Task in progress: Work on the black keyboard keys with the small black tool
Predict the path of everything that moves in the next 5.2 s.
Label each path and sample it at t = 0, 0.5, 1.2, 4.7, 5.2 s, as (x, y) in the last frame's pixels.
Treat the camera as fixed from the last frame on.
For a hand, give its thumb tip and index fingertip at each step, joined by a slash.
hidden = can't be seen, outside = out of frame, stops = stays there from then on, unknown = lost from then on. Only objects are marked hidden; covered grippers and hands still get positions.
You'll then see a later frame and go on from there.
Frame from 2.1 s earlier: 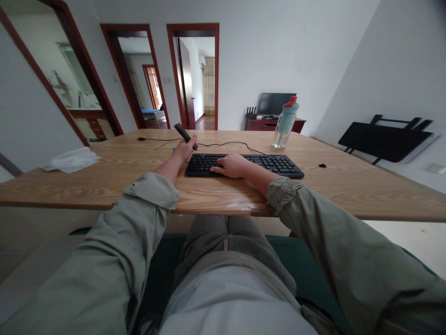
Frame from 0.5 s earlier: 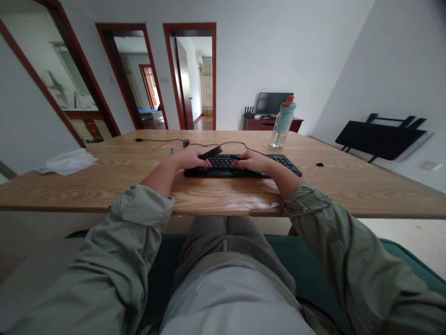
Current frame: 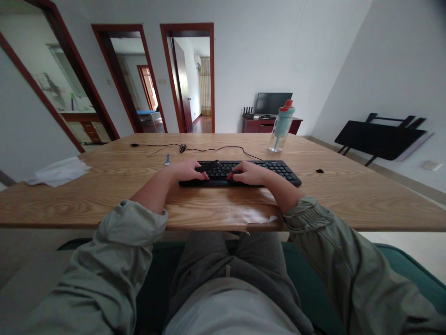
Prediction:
black pen-shaped cleaning tool: (207, 166) (206, 166) (200, 152) (179, 157) (188, 158)
small thin black stick: hidden (240, 168) (316, 158) (314, 173) (313, 173)
left hand: (204, 180)/(207, 180) (207, 178)/(206, 177) (204, 161)/(199, 164) (182, 165)/(178, 164) (191, 164)/(188, 159)
right hand: (231, 180)/(228, 182) (234, 171)/(232, 166) (315, 156)/(313, 158) (320, 172)/(312, 168) (314, 169)/(311, 166)

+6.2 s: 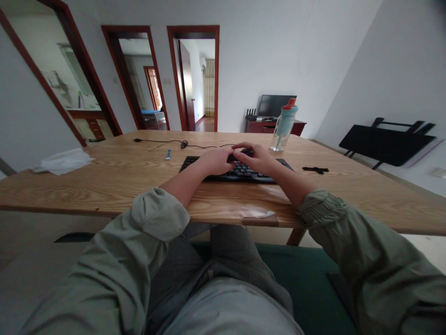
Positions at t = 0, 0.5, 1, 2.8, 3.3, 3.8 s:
black pen-shaped cleaning tool: (241, 154) (252, 153) (255, 152) (258, 152) stops
left hand: (234, 163)/(236, 156) (237, 166)/(236, 163) (238, 167)/(237, 166) (236, 175)/(239, 175) (237, 173)/(238, 171) (237, 175)/(237, 171)
right hand: (234, 154)/(230, 150) (250, 143)/(254, 151) (247, 154)/(248, 156) (250, 155)/(255, 156) (248, 154)/(257, 158) (247, 159)/(255, 160)

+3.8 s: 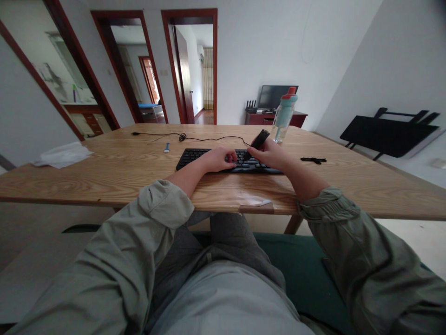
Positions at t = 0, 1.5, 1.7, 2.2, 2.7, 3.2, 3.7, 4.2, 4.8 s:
black pen-shaped cleaning tool: (257, 143) (258, 142) (256, 142) (257, 141) (254, 141) (252, 140) (251, 142) (245, 143) (240, 142)
left hand: (235, 166)/(235, 163) (233, 164)/(236, 162) (236, 163)/(241, 156) (243, 167)/(242, 164) (243, 167)/(244, 162) (232, 161)/(235, 158) (232, 164)/(234, 164) stops
right hand: (245, 150)/(252, 151) (250, 152)/(251, 147) (250, 152)/(249, 144) (251, 153)/(249, 145) (242, 148)/(245, 143) (239, 154)/(242, 153) (236, 161)/(239, 160) (232, 163)/(236, 161) (231, 163)/(235, 161)

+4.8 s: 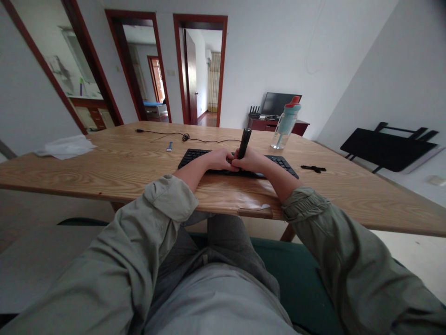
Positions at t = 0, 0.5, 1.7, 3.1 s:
black pen-shaped cleaning tool: (243, 146) (240, 146) (266, 134) (266, 138)
left hand: (236, 171)/(237, 169) (236, 172)/(236, 170) (242, 156)/(241, 152) (240, 152)/(238, 146)
right hand: (233, 165)/(237, 164) (232, 165)/(233, 164) (246, 142)/(247, 142) (246, 137)/(245, 140)

